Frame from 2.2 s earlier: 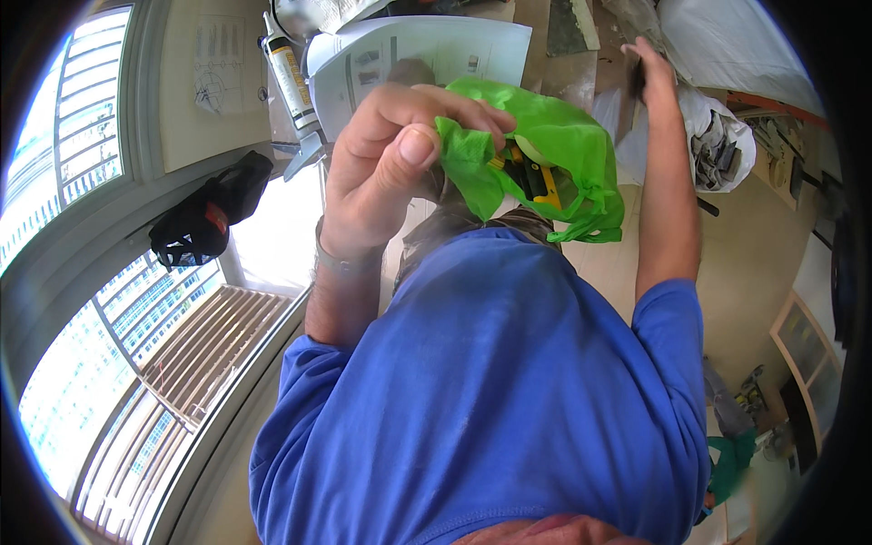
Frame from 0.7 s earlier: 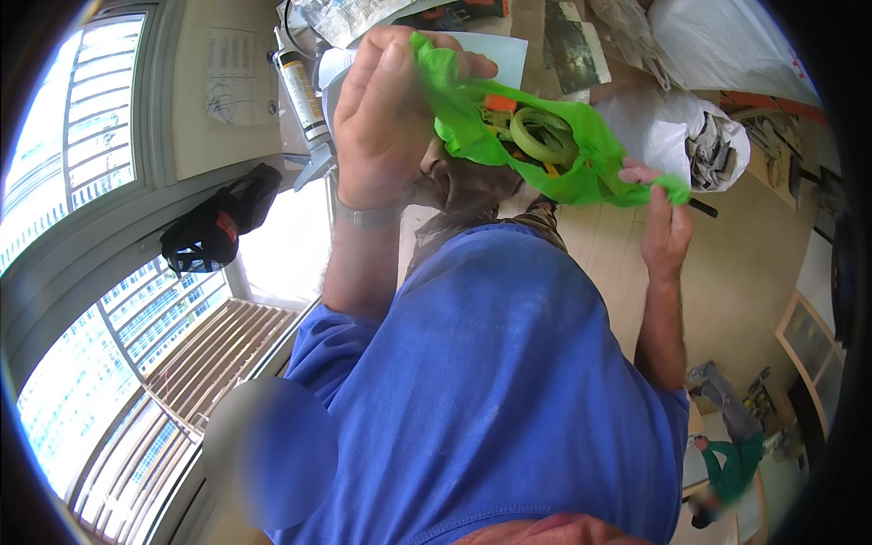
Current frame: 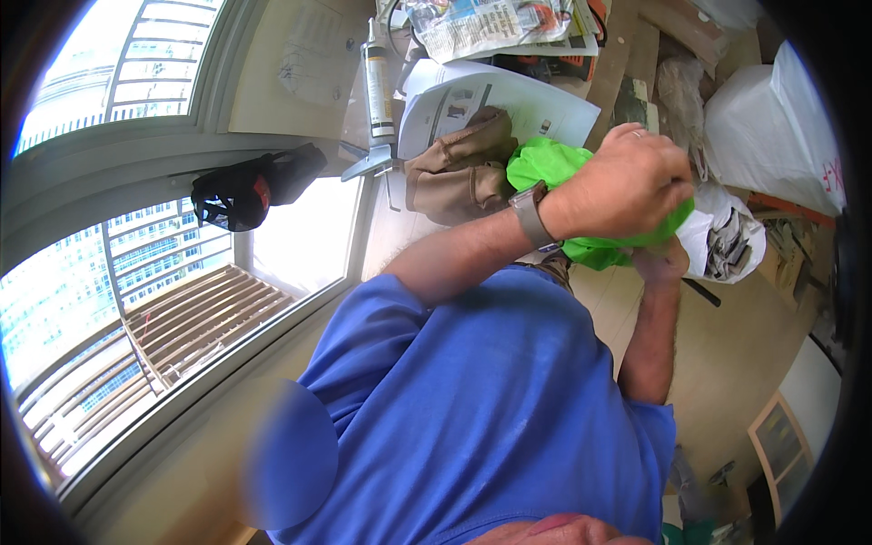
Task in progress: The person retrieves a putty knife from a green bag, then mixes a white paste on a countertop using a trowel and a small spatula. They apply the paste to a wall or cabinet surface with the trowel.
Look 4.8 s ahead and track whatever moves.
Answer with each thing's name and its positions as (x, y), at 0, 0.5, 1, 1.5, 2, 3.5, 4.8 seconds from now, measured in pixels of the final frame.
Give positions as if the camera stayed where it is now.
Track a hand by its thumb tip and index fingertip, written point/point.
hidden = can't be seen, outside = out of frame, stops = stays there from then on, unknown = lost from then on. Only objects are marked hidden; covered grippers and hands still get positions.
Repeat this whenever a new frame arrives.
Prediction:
green bag: (561, 184) (570, 178) (596, 214) (592, 203) (588, 211) (586, 186) (658, 23)
left hand: (676, 194)/(674, 185) (679, 229)/(690, 191) (618, 200)/(626, 190) (608, 156)/(613, 177) (613, 169)/(623, 184) (592, 149)/(595, 155) (481, 159)/(487, 155)
right hand: (655, 237)/(634, 212) (650, 204)/(642, 182) (665, 195)/(644, 191) (624, 191)/(635, 176) (619, 199)/(628, 194) (605, 206)/(613, 186) (666, 4)/(672, 14)

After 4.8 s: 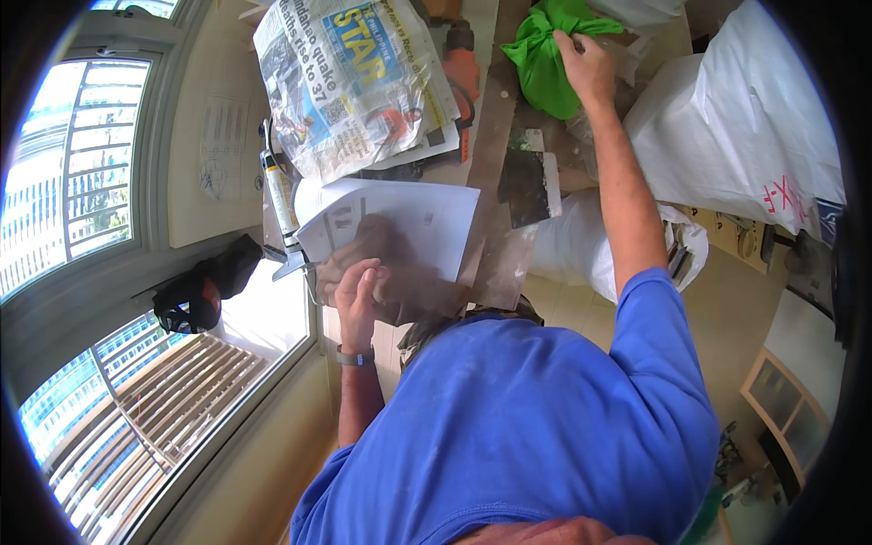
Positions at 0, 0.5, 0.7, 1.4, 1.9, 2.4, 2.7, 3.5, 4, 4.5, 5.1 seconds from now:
metal scraper with white grip: (529, 185) (529, 191) (522, 195) (530, 189) (591, 336) (644, 451) (676, 448) (728, 360) (756, 380) (766, 443) (757, 458)
metal scraper with white grip: (526, 144) (527, 148) (525, 154) (526, 148) (623, 311) (660, 460) (679, 466) (672, 456) (734, 451) (749, 455) (753, 457)
left hand: (369, 272)/(376, 262) (374, 277)/(380, 267) (380, 278)/(385, 267) (378, 319)/(385, 308) (503, 364)/(506, 345) (623, 447)/(615, 441) (665, 440)/(655, 436) (713, 356)/(714, 351) (750, 370)/(751, 365) (768, 430)/(767, 428) (757, 451)/(755, 449)
right hand: (555, 33)/(567, 39) (544, 164)/(554, 152) (528, 177)/(540, 164) (536, 161)/(544, 156) (602, 320)/(608, 302) (641, 451)/(647, 440) (666, 460)/(669, 452) (669, 453)/(665, 451) (729, 448)/(729, 446) (747, 450)/(746, 448) (751, 453)/(750, 451)

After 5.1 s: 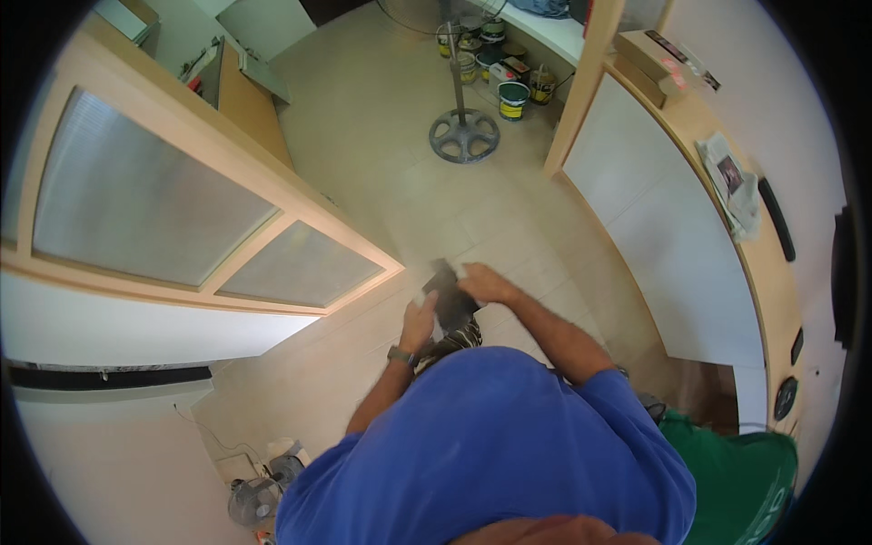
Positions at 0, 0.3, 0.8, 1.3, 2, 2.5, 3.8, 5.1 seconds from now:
metal scraper with white grip: (439, 293) (448, 193) (371, 134) (309, 96) (275, 68) (267, 43) (274, 34) (322, 16)
metal scraper with white grip: (455, 289) (462, 200) (385, 129) (345, 82) (288, 55) (279, 39) hidden hidden
left hand: (430, 294)/(434, 298) (444, 192)/(445, 202) (369, 128)/(375, 140) (303, 93)/(308, 103) (269, 67)/(273, 68) (264, 43)/(269, 43) (274, 32)/(274, 38) (323, 13)/(325, 12)
right hand: (456, 285)/(454, 277) (459, 197)/(464, 195) (391, 122)/(392, 125) (347, 73)/(348, 77) (286, 50)/(286, 56) (277, 38)/(276, 43) (336, 4)/(337, 3) (251, 43)/(251, 44)

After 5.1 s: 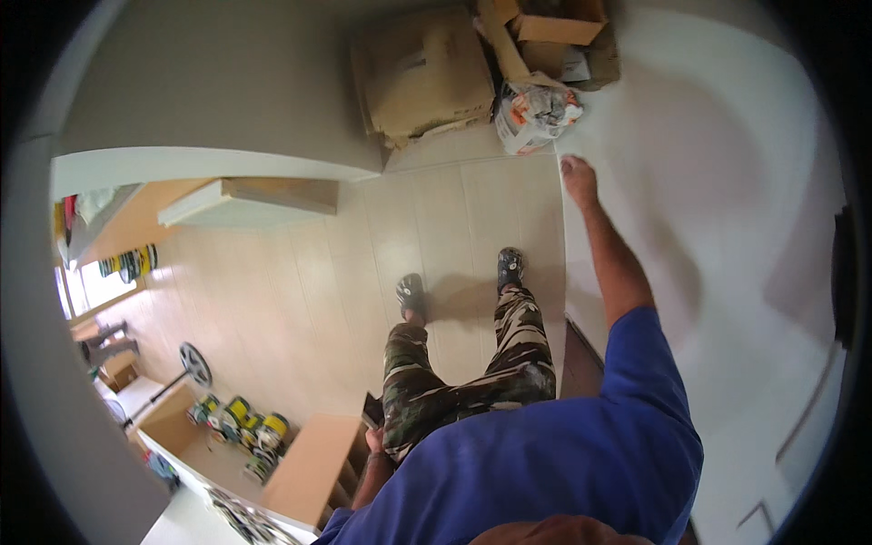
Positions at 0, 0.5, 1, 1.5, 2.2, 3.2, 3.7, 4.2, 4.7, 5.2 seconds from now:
metal scraper with white grip: (372, 410) (396, 444) (399, 449) (398, 450) (392, 443) (383, 449) (370, 447) (318, 422) (226, 427) (95, 328)
metal scraper with white grip: hidden hidden hidden hidden hidden hidden hidden hidden (224, 411) (94, 310)
handful of white powder: hidden hidden hidden hidden hidden (536, 205) (414, 333) (304, 327) (180, 299) (111, 272)
left hand: (380, 420)/(375, 423) (410, 457)/(410, 456) (417, 462)/(417, 462) (411, 461)/(412, 463) (407, 457)/(407, 454) (390, 455)/(391, 459) (376, 451)/(380, 452) (326, 423)/(337, 423) (226, 423)/(230, 419) (98, 329)/(100, 320)
right hand: (563, 163)/(563, 161) (562, 116)/(567, 114) (560, 119)/(548, 98) (559, 116)/(549, 97) (568, 97)/(569, 95) (536, 189)/(533, 195) (404, 314)/(407, 322) (289, 310)/(291, 320) (171, 289)/(173, 294) (106, 261)/(107, 267)

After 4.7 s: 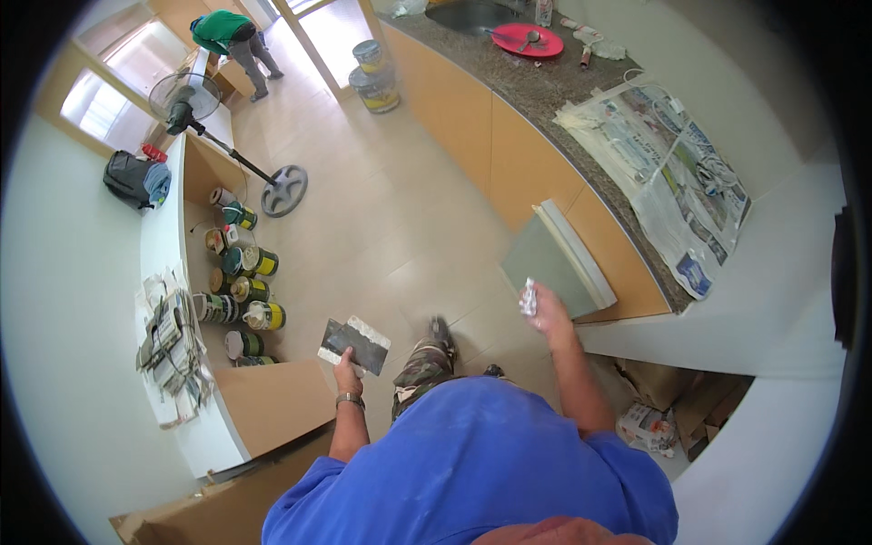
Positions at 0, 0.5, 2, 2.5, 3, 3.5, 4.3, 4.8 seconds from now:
metal scraper with white grip: (347, 350) (396, 112) (471, 36) stops
metal scraper with white grip: (365, 341) (421, 113) (468, 44) stops
red plate with cutlery: (527, 40) (527, 40) (534, 54) (512, 30) (495, 37) (498, 80) (488, 42) (488, 42)
handful of white powder: (529, 298) (517, 167) (518, 80) (521, 74) (520, 59) (509, 65) (537, 57) (531, 59)
left hand: (350, 347)/(351, 344) (393, 117)/(399, 115) (516, 41)/(515, 48) (487, 21)/(489, 25) (475, 26)/(477, 30) (468, 68)/(474, 67) (461, 55)/(469, 41) (461, 61)/(468, 43)
right hand: (531, 280)/(530, 287) (524, 159)/(522, 164) (535, 89)/(531, 89) (538, 82)/(533, 83) (536, 67)/(531, 67) (526, 75)/(520, 77) (541, 58)/(544, 68) (545, 64)/(551, 68)

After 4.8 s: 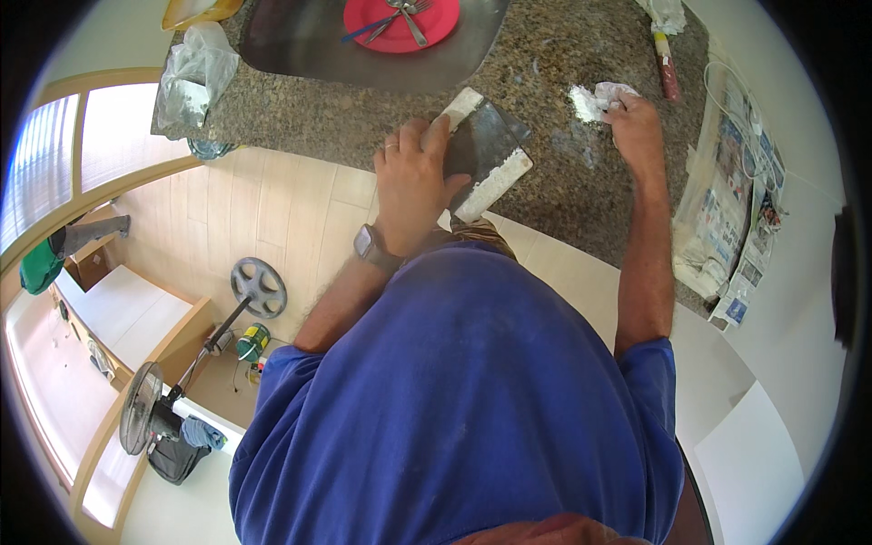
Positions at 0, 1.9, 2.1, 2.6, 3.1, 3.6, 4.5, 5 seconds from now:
clear bottle: outside outside outside outside (648, 157) (633, 160) (630, 154) (628, 154)
left hand: (461, 180)/(445, 119) (448, 141)/(428, 107) stops
right hand: (611, 106)/(610, 95) (608, 49)/(621, 34) outside outside (628, 187)/(654, 161) (621, 191)/(646, 167) stops

